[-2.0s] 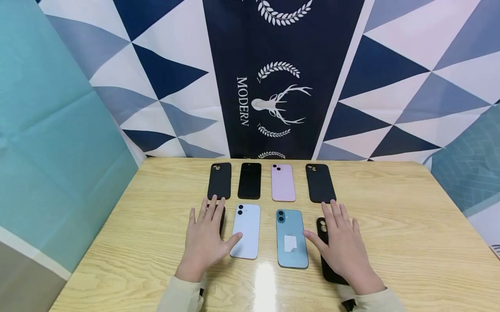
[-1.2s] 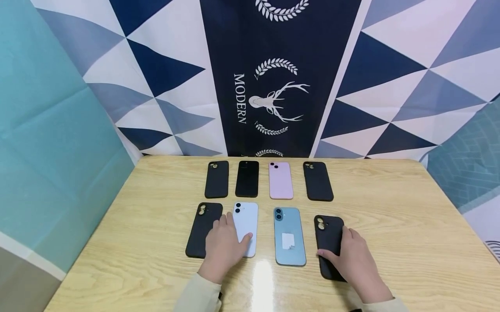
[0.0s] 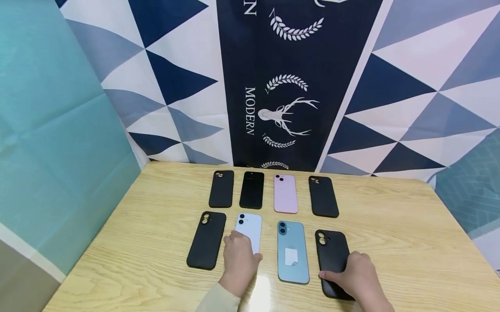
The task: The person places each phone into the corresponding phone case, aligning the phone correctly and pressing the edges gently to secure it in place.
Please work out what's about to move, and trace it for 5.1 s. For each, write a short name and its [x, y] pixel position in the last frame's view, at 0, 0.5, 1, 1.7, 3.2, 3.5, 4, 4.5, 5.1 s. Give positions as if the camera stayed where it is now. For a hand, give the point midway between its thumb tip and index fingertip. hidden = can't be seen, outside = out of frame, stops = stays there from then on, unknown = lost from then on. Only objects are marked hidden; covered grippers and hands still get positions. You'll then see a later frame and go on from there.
black phone case: [334, 263] [335, 260] [335, 257] [336, 257] [337, 255] [336, 249] [333, 237] [328, 237] [316, 236]
left hand: [256, 246] [253, 240] [257, 246] [255, 241] [251, 237] [252, 237] [254, 234] [255, 232] [255, 230]
right hand: [342, 270] [345, 264] [349, 253] [353, 250] [355, 247] [355, 242] [352, 232] [347, 233] [335, 231]

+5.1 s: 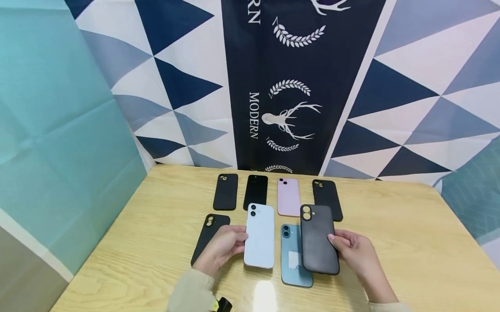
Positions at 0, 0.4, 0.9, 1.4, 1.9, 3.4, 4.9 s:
white phone: [260, 236] [262, 235] [263, 234] [265, 235] [268, 235] [279, 236] [284, 235]
black phone case: [320, 239] [314, 236] [311, 235] [306, 238] [301, 238] [281, 236] [285, 235]
left hand: [259, 233] [261, 232] [262, 232] [264, 232] [267, 233] [276, 233] [286, 233]
right hand: [339, 234] [334, 232] [330, 231] [326, 233] [322, 233] [304, 231] [304, 230]

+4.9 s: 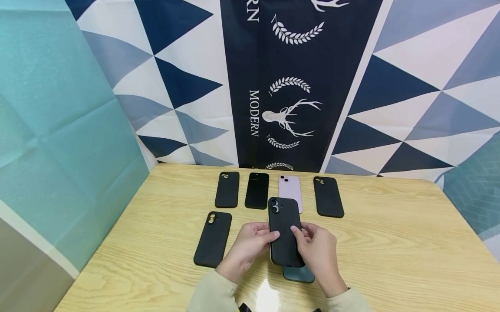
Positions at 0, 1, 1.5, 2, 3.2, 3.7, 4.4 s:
white phone: [285, 231] [278, 223] [279, 222] [277, 222] [277, 245] [276, 245] [281, 259]
black phone case: [286, 231] [278, 223] [279, 222] [277, 222] [277, 245] [276, 245] [281, 259]
left hand: [287, 230] [276, 221] [278, 222] [276, 222] [279, 230] [275, 227] [284, 242]
right hand: [304, 227] [295, 241] [294, 244] [292, 243] [292, 240] [289, 239] [301, 225]

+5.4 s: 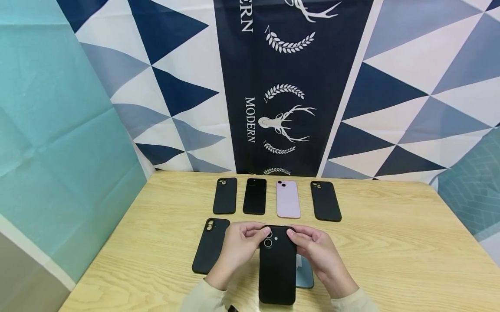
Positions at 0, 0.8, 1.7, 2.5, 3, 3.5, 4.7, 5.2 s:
white phone: [277, 264] [271, 254] [277, 246] [272, 233] [281, 235] [280, 227] [286, 244] [320, 248]
black phone case: [277, 264] [271, 254] [277, 246] [272, 233] [281, 235] [280, 227] [286, 244] [320, 248]
left hand: [279, 229] [267, 218] [277, 243] [272, 229] [274, 241] [278, 248] [277, 265] [238, 242]
right hand: [295, 230] [291, 242] [297, 236] [286, 252] [293, 253] [293, 246] [303, 262] [341, 262]

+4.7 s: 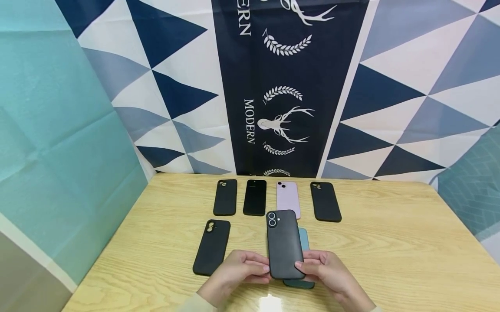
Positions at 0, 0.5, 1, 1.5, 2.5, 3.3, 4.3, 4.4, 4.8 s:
white phone: [285, 244] [319, 248] [336, 253] [339, 256] stops
black phone case: [285, 244] [319, 248] [336, 253] [338, 255] [341, 259] [344, 255] stops
left hand: [277, 265] [238, 242] [223, 242] [219, 251] [221, 251] [224, 250] stops
right hand: [303, 262] [341, 262] [356, 268] [360, 272] [365, 281] [321, 258] [301, 260] stops

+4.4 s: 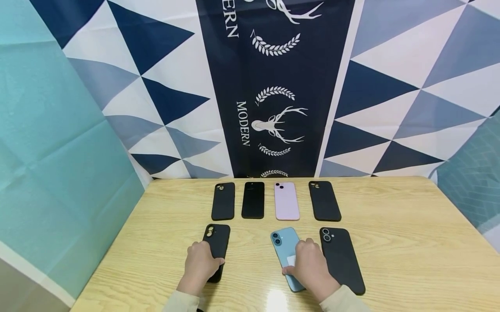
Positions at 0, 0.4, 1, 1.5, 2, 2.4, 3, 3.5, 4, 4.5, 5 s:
black phone case: [215, 250] [215, 250] [216, 250] [214, 251] [217, 252] [215, 252] [217, 253] [226, 251] [237, 251] [250, 247] [261, 247]
left hand: [224, 256] [225, 256] [222, 251] [216, 246] [215, 250] [214, 249] [215, 250] [224, 249] [234, 248] [246, 244] [258, 243]
right hand: [300, 262] [300, 265] [300, 263] [302, 254] [309, 250] [309, 251] [312, 248] [311, 246] [308, 246] [304, 244] [303, 244]

